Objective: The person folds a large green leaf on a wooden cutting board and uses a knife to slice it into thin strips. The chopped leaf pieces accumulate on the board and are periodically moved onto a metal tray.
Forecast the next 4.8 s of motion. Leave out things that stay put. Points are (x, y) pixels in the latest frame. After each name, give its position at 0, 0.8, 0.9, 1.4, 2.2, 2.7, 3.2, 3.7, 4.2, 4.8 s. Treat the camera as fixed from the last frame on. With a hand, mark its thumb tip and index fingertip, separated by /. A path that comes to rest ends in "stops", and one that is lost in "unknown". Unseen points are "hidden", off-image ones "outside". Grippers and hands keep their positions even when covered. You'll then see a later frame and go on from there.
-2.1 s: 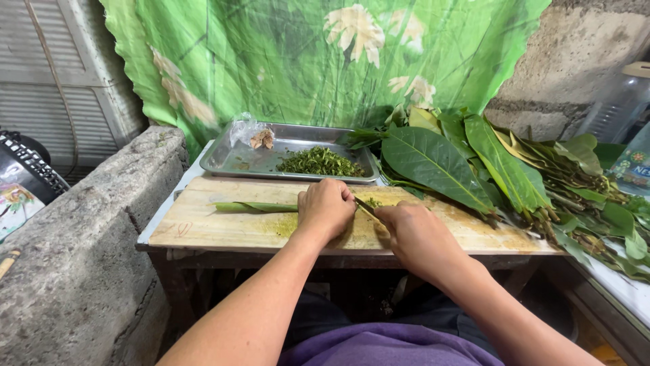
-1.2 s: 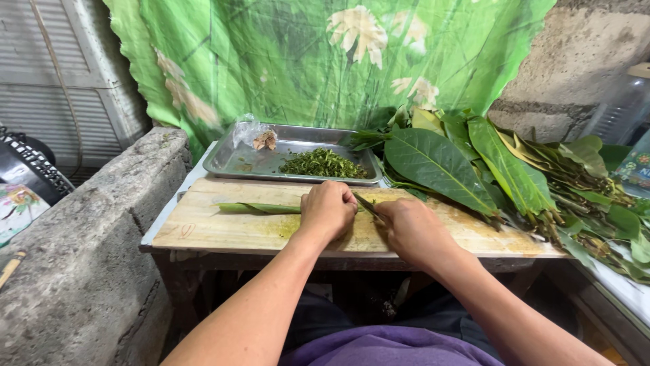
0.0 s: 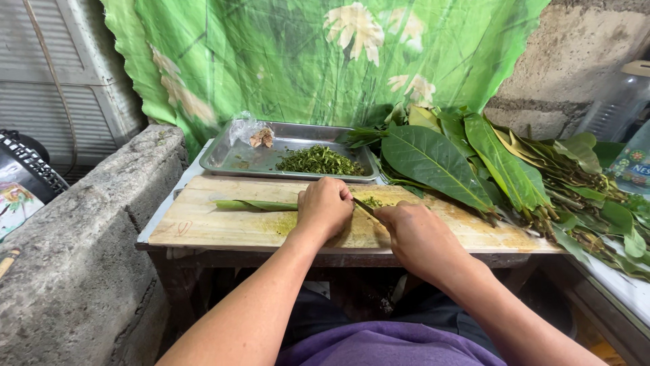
right hand: (386, 228)/(376, 215) (386, 215)/(376, 206) (388, 221)/(375, 212) (375, 221)/(363, 208) (379, 226)/(367, 215) (374, 231)/(371, 211) (375, 226)/(366, 216) (377, 216)/(370, 207) (372, 226)/(366, 213) (383, 221)/(375, 211)

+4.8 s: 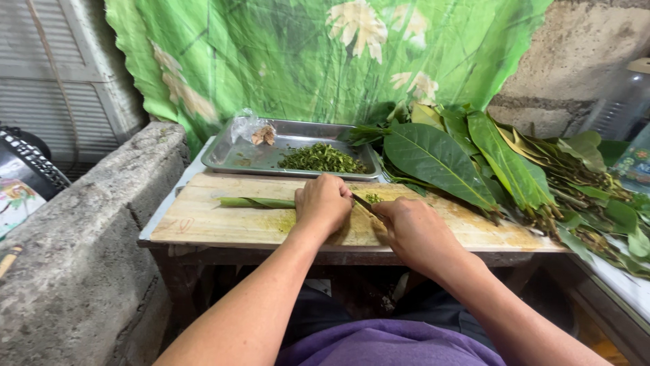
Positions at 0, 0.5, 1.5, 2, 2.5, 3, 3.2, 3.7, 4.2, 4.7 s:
right hand: (384, 219)/(376, 209) (375, 220)/(366, 210) (371, 216)/(364, 206) (391, 226)/(374, 211) (376, 212)/(367, 201) (388, 227)/(372, 213) (376, 221)/(367, 210) (388, 224)/(372, 212) (380, 212)/(372, 201) (383, 223)/(369, 211)

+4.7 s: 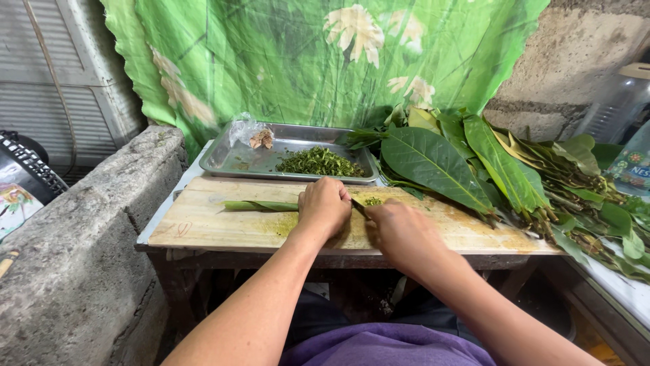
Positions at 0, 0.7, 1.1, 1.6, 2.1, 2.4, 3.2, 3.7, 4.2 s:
right hand: (382, 227)/(368, 214) (385, 229)/(371, 213) (371, 219)/(359, 210) (387, 229)/(371, 214) (376, 211)/(362, 201) (383, 220)/(371, 212) (379, 214)/(366, 205) (366, 224)/(358, 215) (381, 222)/(367, 210)

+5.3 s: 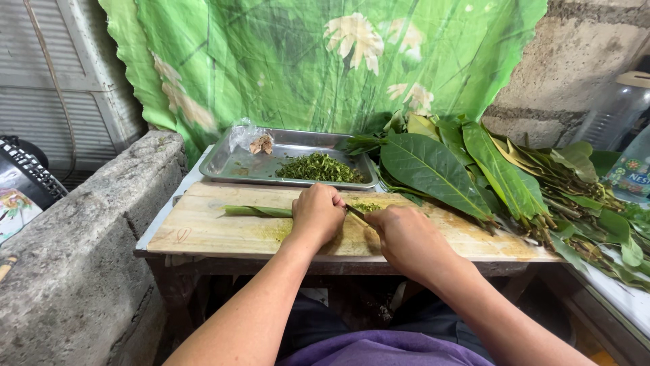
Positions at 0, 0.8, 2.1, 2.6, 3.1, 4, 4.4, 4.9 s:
right hand: (380, 226)/(367, 216) (375, 223)/(364, 217) (373, 229)/(361, 217) (375, 216)/(363, 208) (365, 234)/(362, 221) (377, 233)/(366, 218) (365, 221)/(357, 214) (380, 222)/(369, 216)

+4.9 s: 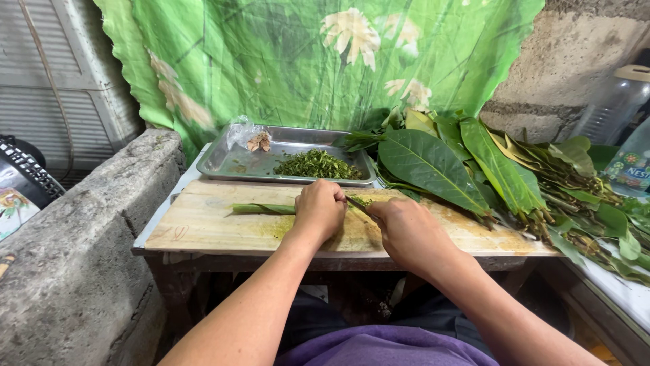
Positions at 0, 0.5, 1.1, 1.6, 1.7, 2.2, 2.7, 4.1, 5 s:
right hand: (380, 218)/(369, 212) (368, 218)/(360, 211) (374, 231)/(368, 216) (370, 209)/(360, 200) (377, 210)/(366, 203) (367, 228)/(364, 221) (377, 225)/(366, 211) (366, 231)/(365, 223) (375, 228)/(363, 211)

